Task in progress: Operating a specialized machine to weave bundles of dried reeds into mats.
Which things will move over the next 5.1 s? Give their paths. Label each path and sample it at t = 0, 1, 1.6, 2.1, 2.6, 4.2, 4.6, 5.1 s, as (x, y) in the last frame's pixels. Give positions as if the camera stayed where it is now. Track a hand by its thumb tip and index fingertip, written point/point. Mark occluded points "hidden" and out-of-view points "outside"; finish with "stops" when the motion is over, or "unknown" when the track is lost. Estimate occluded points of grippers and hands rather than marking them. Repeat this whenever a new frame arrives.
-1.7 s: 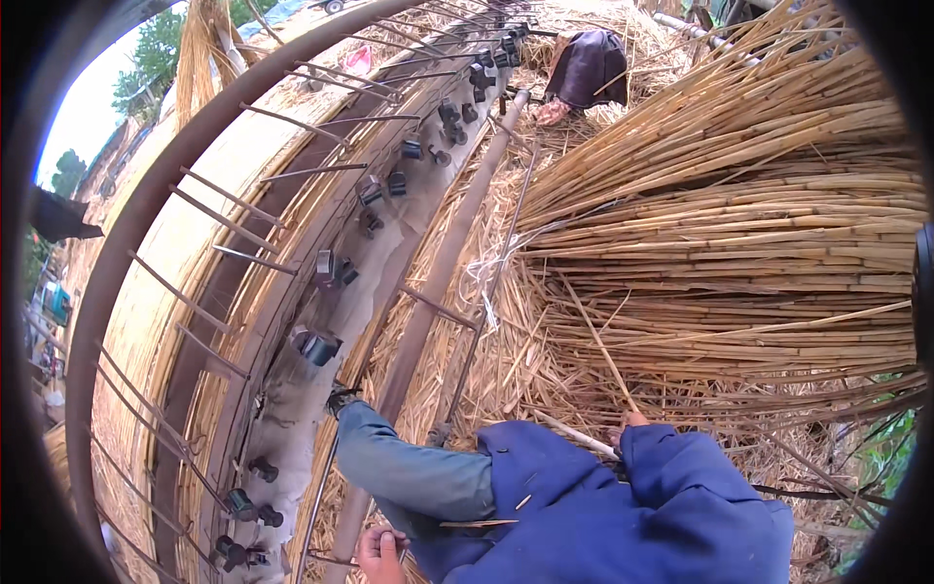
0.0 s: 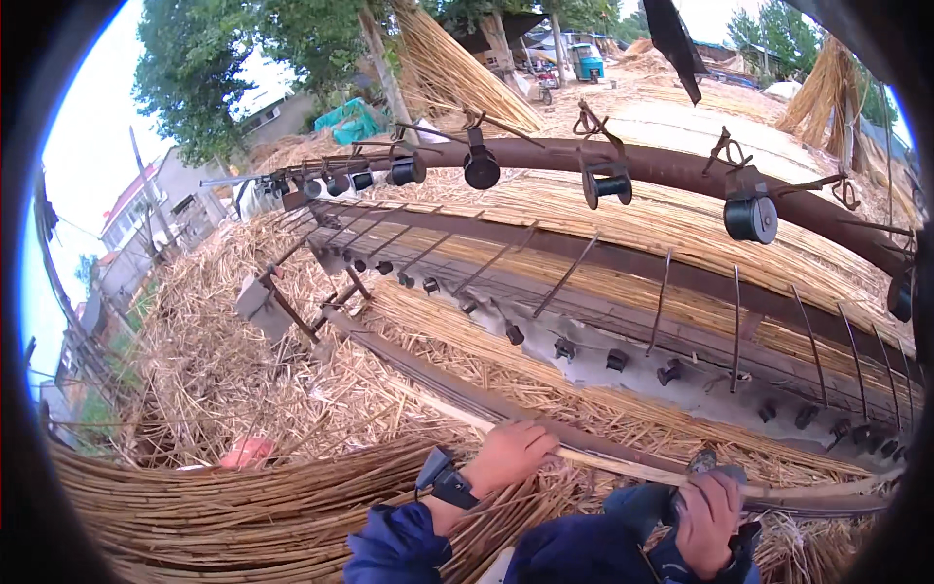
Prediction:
long dried reed stalk: (562, 453) (442, 289) (501, 247) (502, 228) hidden hidden hidden hidden
long dried reed stalk: hidden hidden hidden hidden hidden hidden (730, 485) (736, 535)
left hand: (554, 460)/(551, 445) (493, 313)/(498, 317) (554, 304)/(551, 289) (554, 253)/(556, 252) (567, 295)/(569, 281) (744, 416)/(752, 405) (617, 335)/(604, 323) (576, 362)/(566, 354)
right hand: (686, 501)/(692, 482) (669, 468)/(672, 453) (711, 491)/(712, 484) (709, 510)/(707, 500) (730, 499)/(737, 489) unknown

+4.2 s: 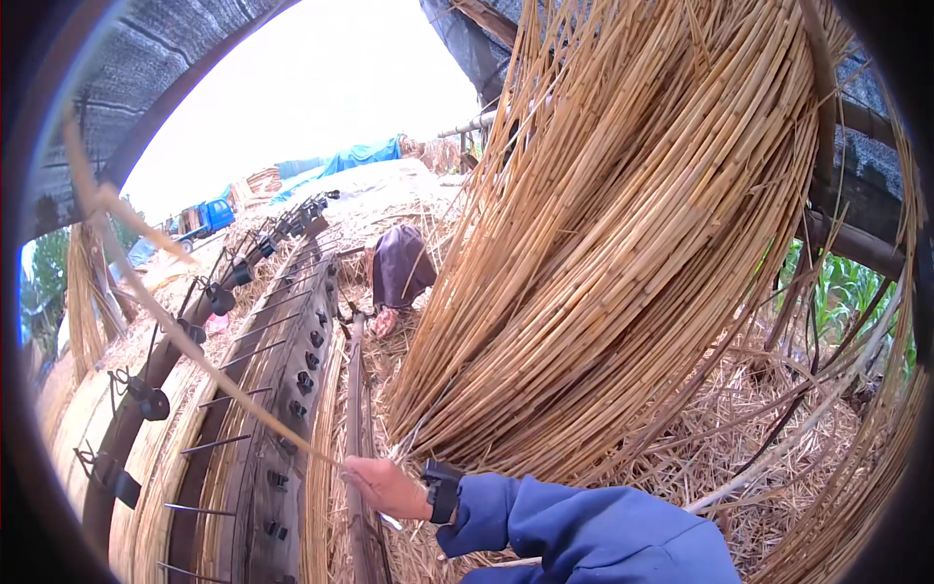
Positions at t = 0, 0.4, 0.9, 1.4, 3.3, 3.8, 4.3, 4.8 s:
long dried reed stalk: (219, 377) outside outside outside outside hidden hidden hidden
right hand: (349, 479)/(356, 477) outside outside outside (299, 582)/(281, 575) outside outside outside

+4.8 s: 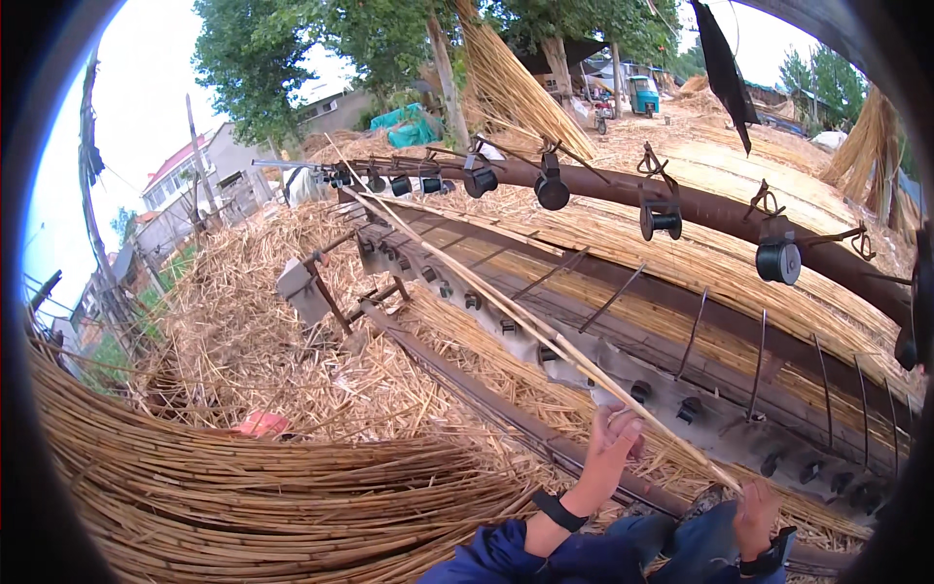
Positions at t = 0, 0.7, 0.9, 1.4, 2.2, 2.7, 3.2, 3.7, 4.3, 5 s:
long dried reed stalk: (569, 358) (654, 454) (709, 486) (796, 498) (811, 435) (697, 372) (707, 303) (715, 308) hidden hidden
left hand: (639, 421)/(631, 403) (656, 460)/(657, 439) (557, 397)/(566, 392) (543, 414)/(523, 381) (552, 403)/(555, 394) (515, 314)/(523, 312) (603, 270)/(603, 273) (668, 443)/(674, 428) (653, 558)/(657, 554) (632, 555)/(636, 552)
right hand: (736, 503)/(741, 485) (731, 512)/(737, 503) (778, 516)/(786, 507) (841, 519)/(849, 507) (857, 445)/(859, 434) (875, 427)/(878, 412) (873, 433)/(878, 417) (836, 477)/(843, 463) (700, 521)/(705, 517) (692, 523)/(695, 520)

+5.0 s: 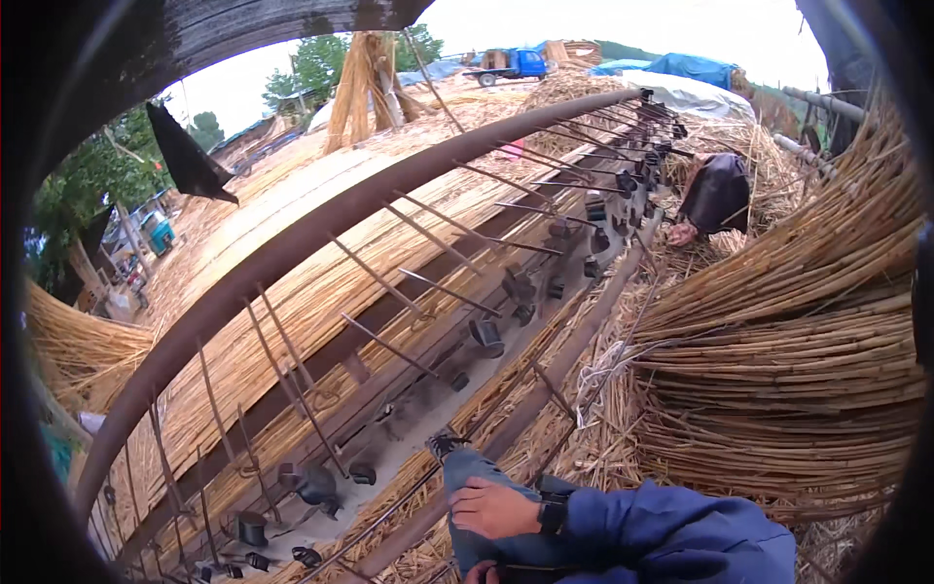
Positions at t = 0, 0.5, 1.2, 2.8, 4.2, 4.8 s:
long dried reed stalk: hidden hidden hidden outside (584, 328) (500, 357)
left hand: (491, 570)/(491, 563) (482, 559)/(478, 554) (388, 563)/(378, 561) unknown
right hand: (468, 526)/(466, 522) (582, 450)/(580, 435) (870, 298)/(875, 303) (392, 532)/(378, 527) (635, 270)/(633, 253) (474, 410)/(466, 400)

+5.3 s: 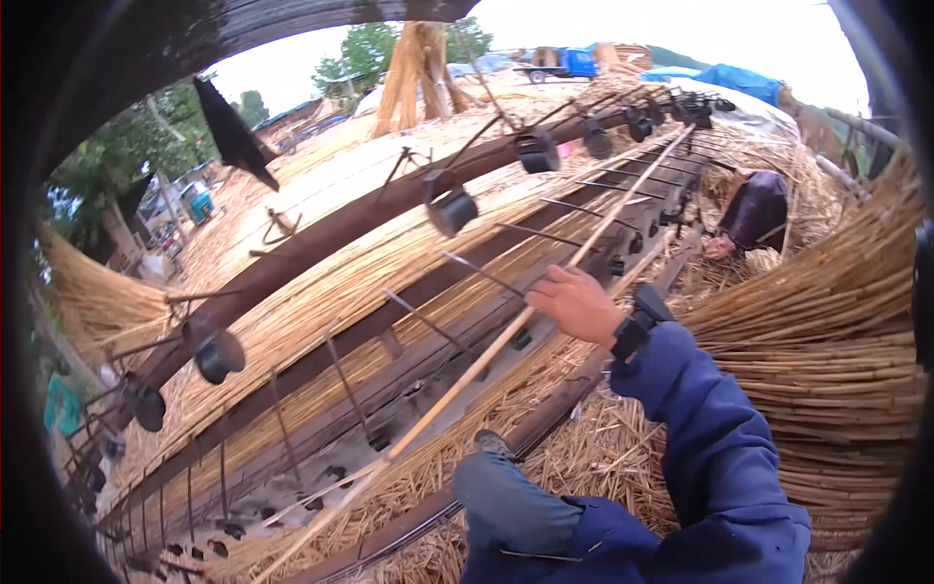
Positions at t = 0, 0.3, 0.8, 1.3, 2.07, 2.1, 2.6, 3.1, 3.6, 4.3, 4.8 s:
long dried reed stalk: (474, 368) (303, 437) (258, 387) (276, 404) (495, 252) (495, 252) hidden hidden hidden hidden hidden
left hand: outside (203, 511)/(206, 507) (200, 411)/(205, 415) (221, 432)/(227, 436) (407, 540)/(395, 531) (429, 542)/(417, 534) (459, 537)/(458, 533) (464, 531)/(465, 527) (479, 536)/(485, 534) outside unknown
right hand: (550, 308)/(540, 301) (602, 288)/(589, 269) (647, 428)/(644, 416) (604, 434)/(597, 421) (542, 513)/(536, 498) (543, 514)/(536, 500) (530, 523)/(524, 508) (525, 507)/(518, 490) (514, 486)/(507, 462) (495, 431)/(495, 432) unknown

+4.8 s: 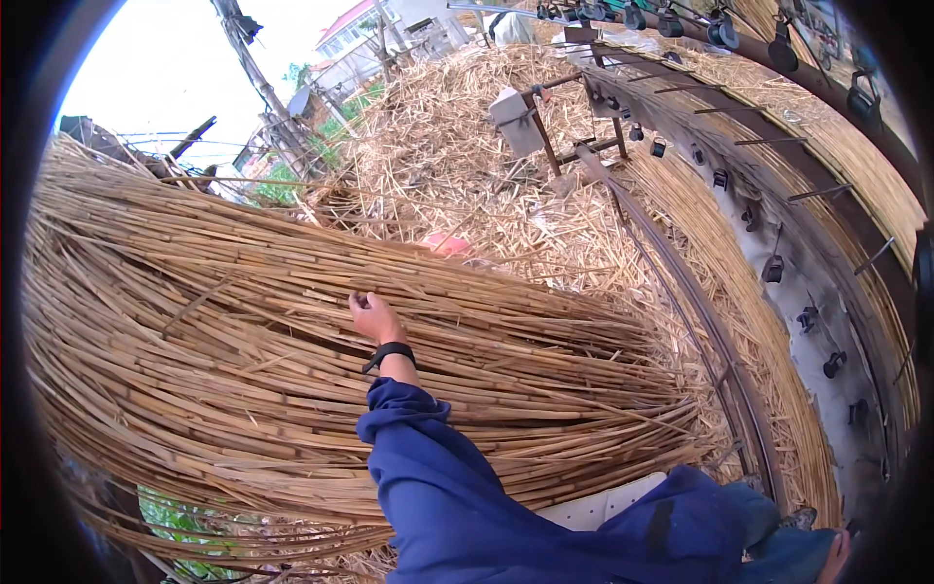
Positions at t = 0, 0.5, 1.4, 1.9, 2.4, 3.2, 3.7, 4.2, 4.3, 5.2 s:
long dried reed stalk: (358, 296) (381, 270) (802, 551) (778, 507) (834, 291) hidden hidden hidden hidden hidden
left hand: (371, 295)/(354, 292) (381, 256)/(390, 262) (809, 563)/(822, 549) (791, 519)/(807, 514) (792, 199)/(801, 187) (876, 343)/(885, 340) (845, 334)/(852, 316) (799, 425)/(805, 410) (794, 456)/(798, 441) (759, 547)/(766, 541)

